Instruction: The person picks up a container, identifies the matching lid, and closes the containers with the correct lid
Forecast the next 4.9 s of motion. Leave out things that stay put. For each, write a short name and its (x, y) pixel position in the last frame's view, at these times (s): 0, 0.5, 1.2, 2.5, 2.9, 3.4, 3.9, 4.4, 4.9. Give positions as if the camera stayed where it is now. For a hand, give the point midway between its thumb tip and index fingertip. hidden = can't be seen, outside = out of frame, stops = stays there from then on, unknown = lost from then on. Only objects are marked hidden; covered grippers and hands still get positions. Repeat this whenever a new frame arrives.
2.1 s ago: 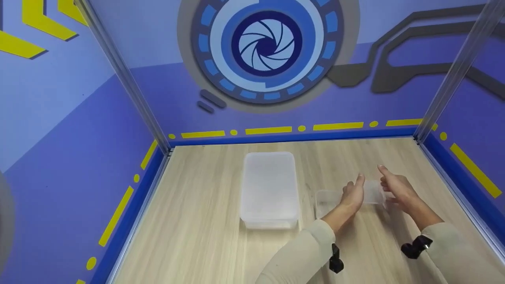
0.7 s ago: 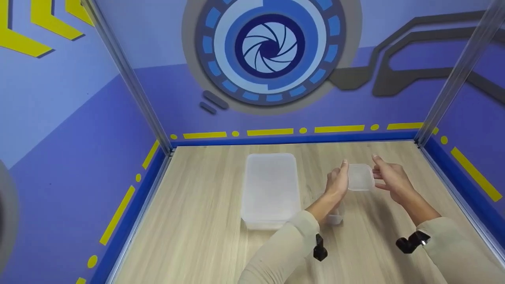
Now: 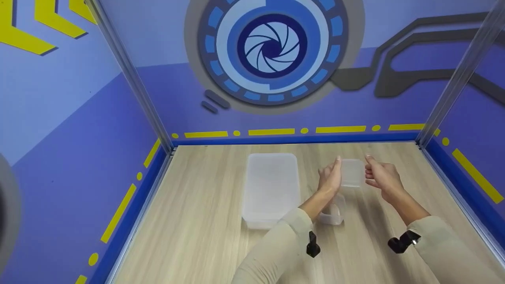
small translucent square lid: (352, 174) (346, 173) (341, 171) (336, 167) (336, 169) (335, 172) (334, 174) (334, 179) (335, 184)
left hand: (342, 168) (336, 168) (327, 167) (324, 165) (324, 167) (325, 170) (325, 174) (322, 178) (323, 182)
right hand: (368, 164) (362, 164) (360, 164) (352, 166) (351, 168) (349, 172) (348, 174) (348, 180) (350, 184)

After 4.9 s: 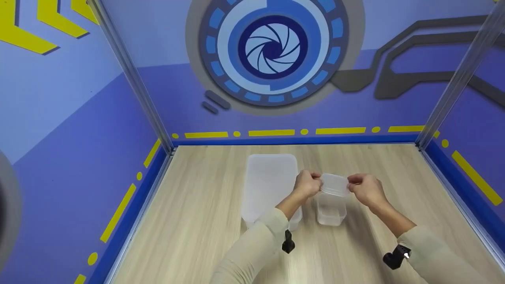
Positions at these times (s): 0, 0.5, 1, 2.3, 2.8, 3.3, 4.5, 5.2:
small translucent square lid: (335, 185) (335, 189) (334, 193) (333, 200) (332, 201) (332, 202) (334, 207) (334, 207)
left hand: (323, 183) (324, 187) (323, 191) (320, 198) (319, 199) (319, 200) (319, 206) (320, 207)
right hand: (350, 185) (351, 188) (350, 192) (349, 198) (347, 200) stops

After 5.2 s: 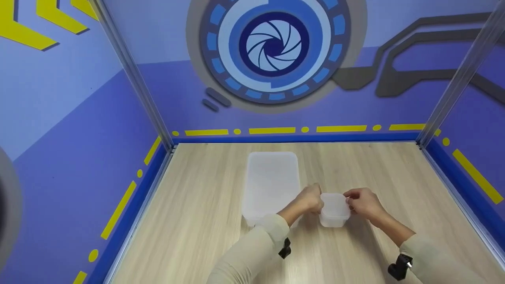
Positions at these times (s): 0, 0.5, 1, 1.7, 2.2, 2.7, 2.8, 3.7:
left hand: (321, 205) (321, 203) (323, 199) (328, 194) stops

